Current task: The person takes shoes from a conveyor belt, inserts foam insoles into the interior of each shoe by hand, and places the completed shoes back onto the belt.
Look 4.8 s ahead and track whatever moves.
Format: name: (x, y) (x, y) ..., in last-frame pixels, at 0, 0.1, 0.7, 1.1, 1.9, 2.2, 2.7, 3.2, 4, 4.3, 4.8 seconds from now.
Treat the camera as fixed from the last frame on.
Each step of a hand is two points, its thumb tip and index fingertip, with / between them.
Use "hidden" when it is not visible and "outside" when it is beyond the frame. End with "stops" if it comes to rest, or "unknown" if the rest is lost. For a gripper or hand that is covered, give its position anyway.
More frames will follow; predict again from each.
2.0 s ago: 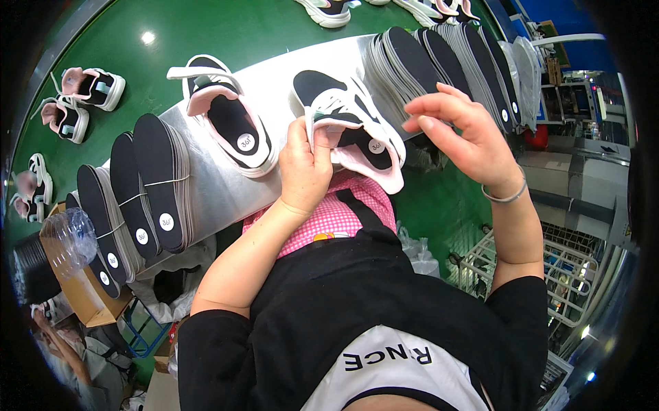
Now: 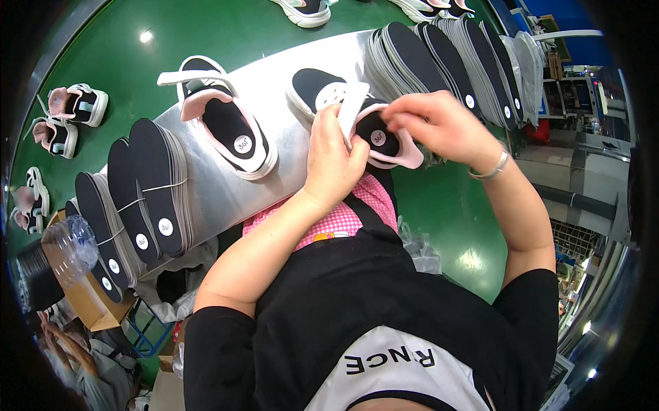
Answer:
black, white and pink sneaker: (355, 118) (355, 118) (354, 114) (356, 122) (278, 100) (197, 38) (173, 28) stops
black, white and pink sneaker: (226, 118) (226, 118) (226, 118) (226, 118) (209, 89) (136, 42) (129, 43) stops
black, white and pink sneaker: (304, 10) (304, 10) (304, 10) (304, 10) (304, 10) (304, 10) outside outside (343, 92) (335, 92) (336, 100)
black, white and pink sneaker: hidden hidden hidden hidden outside outside outside outside (401, 65) stops
black foam insole: (414, 59) (414, 59) (414, 59) (414, 59) (414, 59) (414, 59) (414, 59) (414, 59) (426, 63) (435, 58) (351, 97)
left hand: (354, 140)/(340, 105) (356, 138)/(344, 103) (360, 125)/(350, 93) (347, 145)/(341, 112) (252, 101)/(246, 75) (168, 38)/(146, 14) (292, 33)/(286, 6) (287, 33)/(289, 19) (311, 104)/(289, 84) (314, 57)/(307, 56) (333, 68)/(321, 69)
right hand: (396, 123)/(386, 115) (405, 131)/(395, 122) (395, 163)/(394, 154) (418, 129)/(416, 109) (319, 136)/(317, 123) (352, 146)/(350, 133) (341, 37)/(340, 20) (334, 10)/(335, 6) (433, 85)/(443, 72) (440, 74)/(452, 68) (371, 124)/(372, 121)

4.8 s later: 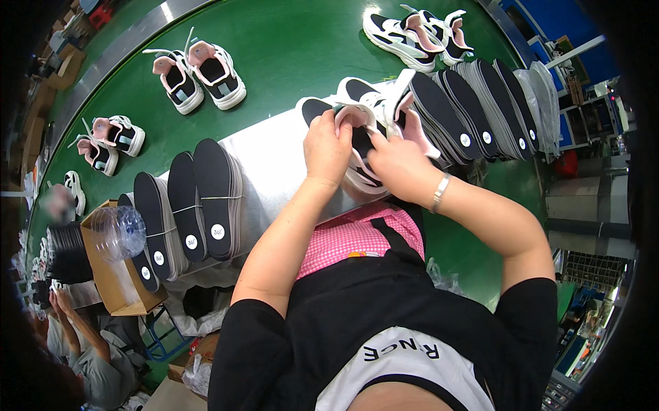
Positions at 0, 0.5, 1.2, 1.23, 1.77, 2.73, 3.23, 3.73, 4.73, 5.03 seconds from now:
black, white and pink sneaker: (345, 147) (349, 148) (350, 144) (351, 144) (356, 146) (358, 143) (367, 142) (314, 145) (307, 138) (307, 138)
black, white and pink sneaker: (388, 118) (388, 118) (388, 118) (388, 118) (388, 118) (388, 118) (388, 118) (388, 118) (413, 115) (415, 126)
black foam insole: (366, 144) (373, 151) (366, 138) (366, 138) (368, 142) (372, 155) (381, 153) (323, 152) (309, 146) (309, 146)
black foam insole: (466, 108) (466, 108) (466, 108) (466, 108) (466, 108) (466, 108) (466, 108) (466, 108) (470, 100) (481, 120)
left hand: (348, 119)/(339, 120) (350, 132)/(341, 122) (350, 143)/(345, 123) (351, 143)/(345, 123) (359, 153)/(352, 124) (359, 154)/(353, 130) (368, 137)/(361, 124) (323, 113)/(318, 103) (415, 107)/(400, 92) (407, 110)/(391, 102)
right hand: (383, 168)/(383, 165) (391, 177)/(402, 168) (370, 163)/(372, 162) (370, 163)/(372, 162) (370, 170)/(367, 167) (394, 175)/(390, 166) (399, 185)/(397, 180) (416, 158)/(417, 138) (473, 117)/(485, 106) (485, 124)/(486, 132)

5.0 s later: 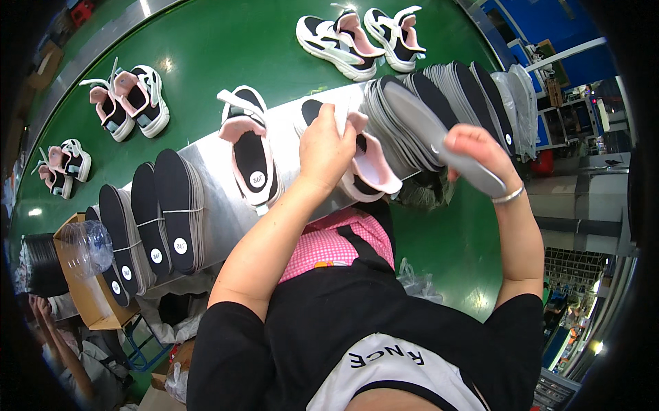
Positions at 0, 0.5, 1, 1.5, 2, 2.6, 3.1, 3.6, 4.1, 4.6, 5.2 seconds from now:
black, white and pink sneaker: (350, 150) (349, 154) (351, 152) (358, 151) (360, 149) (366, 148) (370, 149) (375, 156) (371, 151) (376, 147) (393, 153)
black foam insole: (441, 137) (372, 159) (369, 156) (371, 151) (375, 148) (377, 162) (382, 159) (387, 170) hidden hidden (392, 165)
left hand: (351, 124)/(334, 114) (354, 137)/(342, 127) (358, 138)/(351, 132) (359, 134)/(351, 131) (363, 134)/(355, 127) (352, 145)/(349, 134) (366, 145)/(362, 135) (372, 174)/(349, 150) (380, 170)/(364, 140) (390, 160)/(373, 135) (382, 120)/(386, 128)
right hand: (446, 140)/(448, 149) (386, 184)/(393, 170) (381, 178)/(383, 176) (374, 176)/(377, 175) (379, 173)/(385, 172) (398, 183)/(392, 174) (396, 189)/(391, 184) (411, 168)/(405, 163) (378, 175)/(377, 167) (384, 175)/(386, 170) (397, 133)/(393, 122)

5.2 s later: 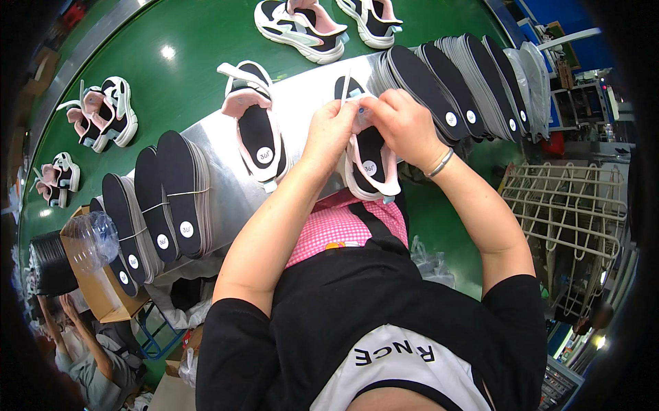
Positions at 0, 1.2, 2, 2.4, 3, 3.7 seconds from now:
black, white and pink sneaker: (255, 125) (255, 125) (255, 125) (255, 125) (255, 125) (209, 94)
black, white and pink sneaker: (364, 142) (366, 138) (349, 119) (347, 123) (360, 125) (263, 72)
black foam insole: (370, 152) (384, 143) (363, 121) (367, 117) (373, 132) (255, 81)
left hand: (355, 101)/(363, 110) (68, 233)/(61, 226) (357, 133)/(329, 101) (355, 139)/(335, 107) (330, 136)/(316, 111) (240, 93)/(234, 101)
right hand: (374, 115)/(367, 103) (390, 153)/(388, 135) (361, 149)/(362, 150) (355, 143)/(361, 140) (406, 117)/(403, 115) (369, 156)/(369, 147)

